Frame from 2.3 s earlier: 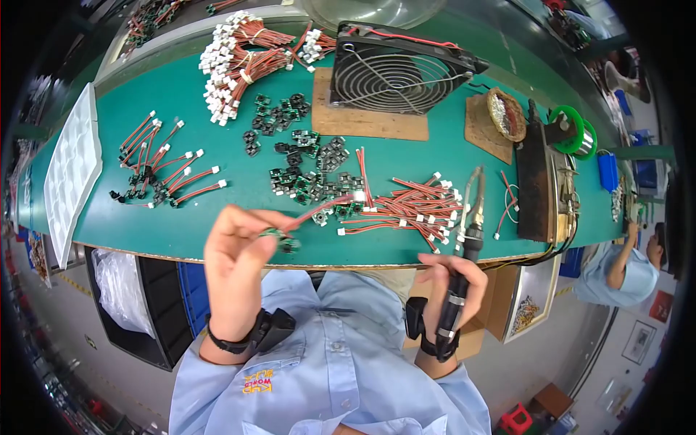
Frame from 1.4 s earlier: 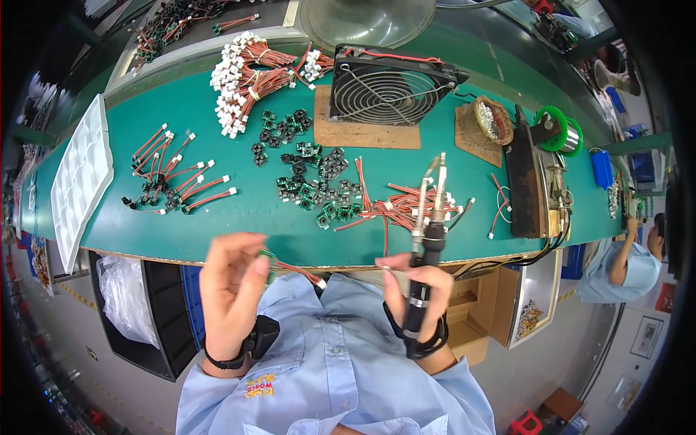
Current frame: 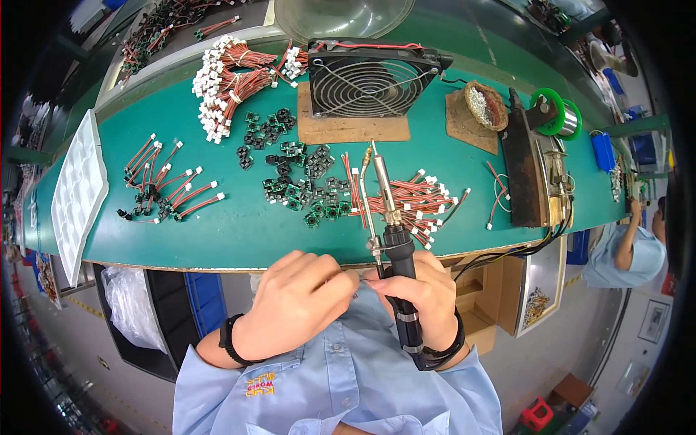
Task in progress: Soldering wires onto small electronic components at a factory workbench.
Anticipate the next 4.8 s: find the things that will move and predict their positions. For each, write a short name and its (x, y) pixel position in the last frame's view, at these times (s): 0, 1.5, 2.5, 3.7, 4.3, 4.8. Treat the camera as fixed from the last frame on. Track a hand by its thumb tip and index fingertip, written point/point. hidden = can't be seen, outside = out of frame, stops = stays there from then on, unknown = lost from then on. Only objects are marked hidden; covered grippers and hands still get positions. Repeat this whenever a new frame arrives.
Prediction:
black soldering iron with solder feed tube: (399, 252) (407, 236) (396, 239) stops
red and black wire with white connector: (362, 275) (371, 292) (371, 299) (376, 300) stops
left hand: (344, 288)/(348, 277) (331, 267)/(348, 250) (326, 263)/(358, 258) (327, 275)/(354, 261) (328, 274)/(353, 259) (329, 272)/(348, 259)
right hand: (380, 293)/(376, 276) (358, 293)/(399, 274) (354, 301)/(384, 285) (359, 306)/(391, 276) (359, 303)/(387, 274) (362, 302)/(384, 276)

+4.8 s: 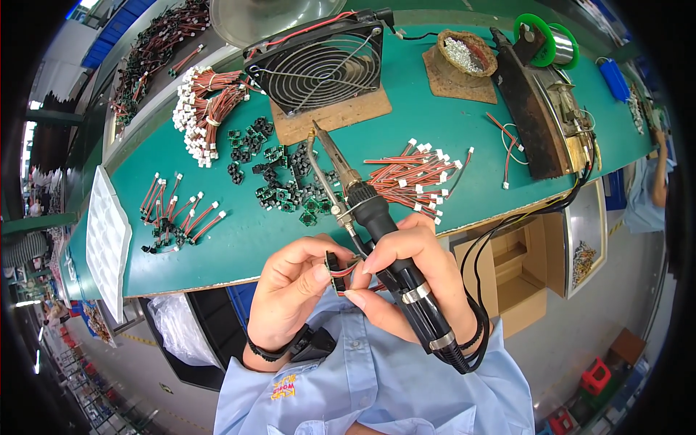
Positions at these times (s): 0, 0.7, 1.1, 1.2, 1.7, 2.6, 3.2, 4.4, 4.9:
black soldering iron with solder feed tube: (376, 221) (457, 214) (406, 300) (403, 298) (403, 300) (405, 303) (525, 175) (412, 304) (414, 306)
small green circuit board with red wire lead: (335, 273) (305, 241) (297, 229) (297, 228) (299, 231) (299, 231) (297, 248) (303, 236) (302, 237)
red and black wire with white connector: (368, 289) (352, 233) (326, 213) (325, 212) (324, 214) (328, 212) (338, 238) (334, 217) (332, 218)
left hand: (319, 270)/(340, 253) (301, 241)/(302, 234) (296, 235)/(284, 236) (298, 233)/(284, 234) (302, 237)/(282, 236) (303, 238)/(283, 236) (288, 247)/(287, 247) (303, 244)/(289, 246) (301, 246)/(290, 246)
right hand: (359, 295)/(366, 267) (397, 302)/(448, 231) (396, 326)/(401, 303) (395, 324)/(397, 302) unknown

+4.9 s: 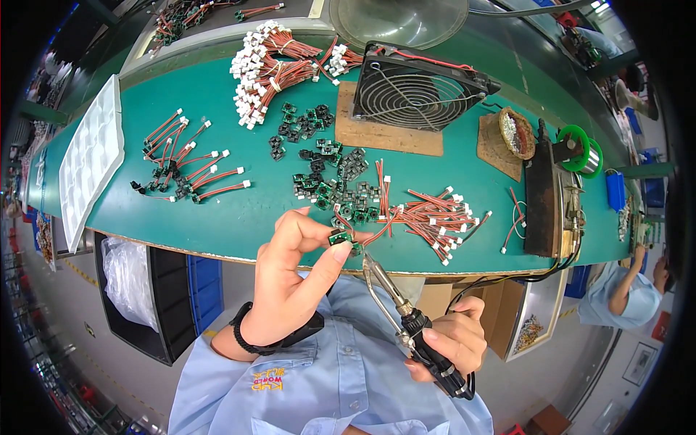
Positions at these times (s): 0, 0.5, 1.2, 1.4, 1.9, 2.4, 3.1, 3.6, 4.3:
black soldering iron with solder feed tube: (418, 330) (525, 263) (512, 298) (419, 336) (417, 332) (416, 332) (539, 244) (545, 214) (537, 306)
small green circuit board with red wire lead: (343, 240) (337, 255) (333, 240) (334, 239) (337, 242) (343, 248) (353, 258) (221, 237) (206, 186)
red and black wire with white connector: (380, 233) (394, 263) (378, 241) (380, 239) (381, 241) (394, 250) (414, 263) (239, 215) (223, 161)
left hand: (339, 249)/(327, 245) (332, 250)/(328, 248) (323, 232)/(323, 231) (328, 238)/(326, 235) (332, 243)/(325, 237) unknown
right hand: (400, 357)/(419, 334) (506, 271)/(537, 245) (492, 334)/(521, 288) (406, 365)/(421, 341) (401, 362)/(415, 338) (400, 361)/(414, 338) (528, 245)/(542, 215) (532, 211)/(540, 185) (519, 298)/(543, 284)

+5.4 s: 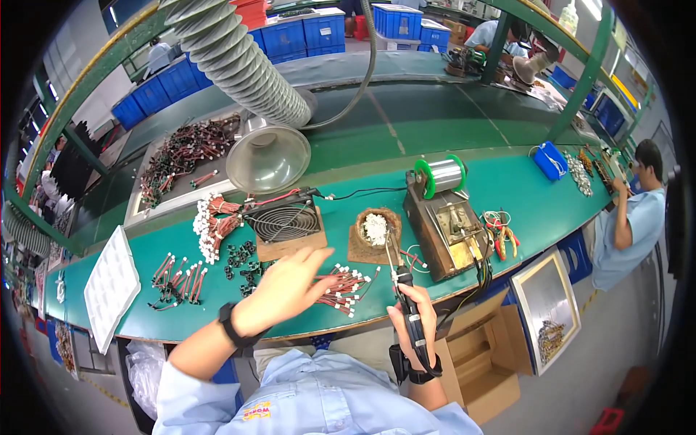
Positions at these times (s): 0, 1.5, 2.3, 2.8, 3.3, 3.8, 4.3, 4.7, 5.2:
black soldering iron with solder feed tube: (408, 299) (392, 288) (356, 295) (357, 299) (318, 298) (331, 308) (357, 296) (362, 296) (306, 289)
small green circuit board: hidden hidden hidden hidden hidden hidden (256, 294) (240, 308) (276, 317)
red and black wire with white connector: hidden hidden (321, 298) (314, 295) (297, 306) (307, 324) (335, 316) (337, 317) (291, 323)
left hand: (328, 283)/(328, 252) (228, 326)/(231, 325) (296, 312)/(292, 302) (287, 301)/(286, 292) (290, 307)/(288, 303) (301, 328)/(297, 322) (260, 302)/(253, 289) (247, 316)/(237, 302) (269, 311)/(280, 304)
right hand: (391, 309)/(400, 287) (374, 299)/(377, 286) (341, 306)/(342, 296) (337, 313)/(342, 307) (301, 316)/(296, 306) (313, 330)/(315, 318) (336, 322)/(350, 304) (334, 323)/(351, 306) (288, 329)/(303, 304)

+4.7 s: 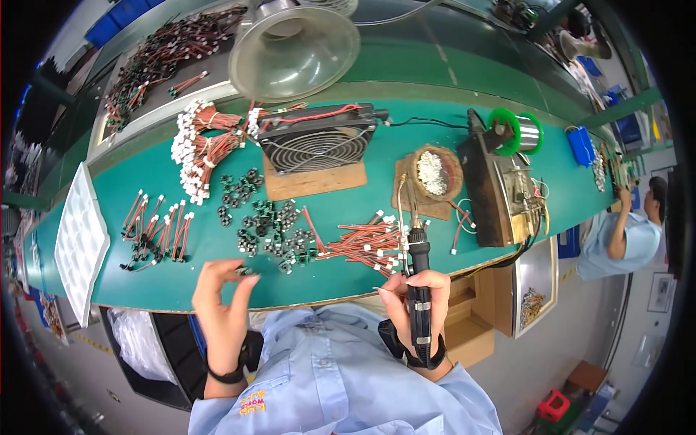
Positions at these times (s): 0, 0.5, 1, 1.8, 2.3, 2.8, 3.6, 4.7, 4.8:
black soldering iron with solder feed tube: (419, 264) (363, 264) (338, 270) (353, 261) (348, 263) (346, 261) (346, 259) (378, 260) (389, 259)
small green circuit board: (245, 272) (315, 301) (300, 307) (308, 313) (309, 317) (311, 317) (312, 316) (320, 316) (319, 313)
red and black wire with white connector: (385, 289) (340, 313) (317, 327) (328, 316) (331, 319) (335, 319) (337, 315) (340, 307) (341, 302)
left hand: (255, 280)/(241, 263) (306, 296)/(315, 279) (286, 302)/(298, 287) (296, 310)/(308, 292) (298, 315)/(310, 296) (300, 314)/(311, 297) (302, 315)/(311, 298) (317, 316)/(312, 301) (316, 312)/(307, 302)
right hand: (377, 294)/(407, 278) (331, 316)/(363, 289) (313, 328)/(336, 307) (320, 321)/(347, 300) (319, 324)/(345, 302) (324, 322)/(342, 298) (323, 319)/(347, 293) (342, 305)/(364, 286) (349, 300)/(376, 280)

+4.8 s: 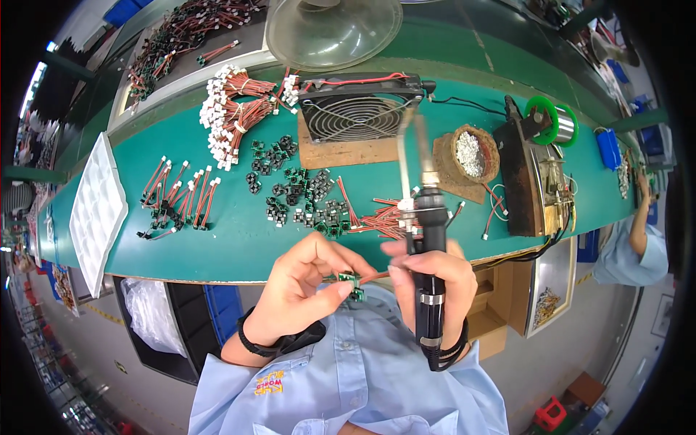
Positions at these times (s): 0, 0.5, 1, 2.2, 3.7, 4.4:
black soldering iron with solder feed tube: (431, 233) (404, 312) (402, 310) (405, 314) (443, 254) (439, 239)
small green circuit board: (351, 286) (322, 244) (326, 244) (327, 244) hidden (359, 262)
red and black wire with white connector: (375, 276) (351, 219) (355, 219) (355, 218) (388, 250) (390, 249)
left hand: (348, 285)/(340, 273) (323, 248)/(307, 240) (328, 250)/(312, 241) (329, 250)/(311, 243) (359, 270)/(364, 253) (360, 274)/(357, 247)
right hand: (385, 275)/(418, 253) (392, 337)/(404, 313) (393, 333)/(401, 313) (396, 343)/(412, 313) (402, 273)/(430, 269) (395, 278)/(431, 266)

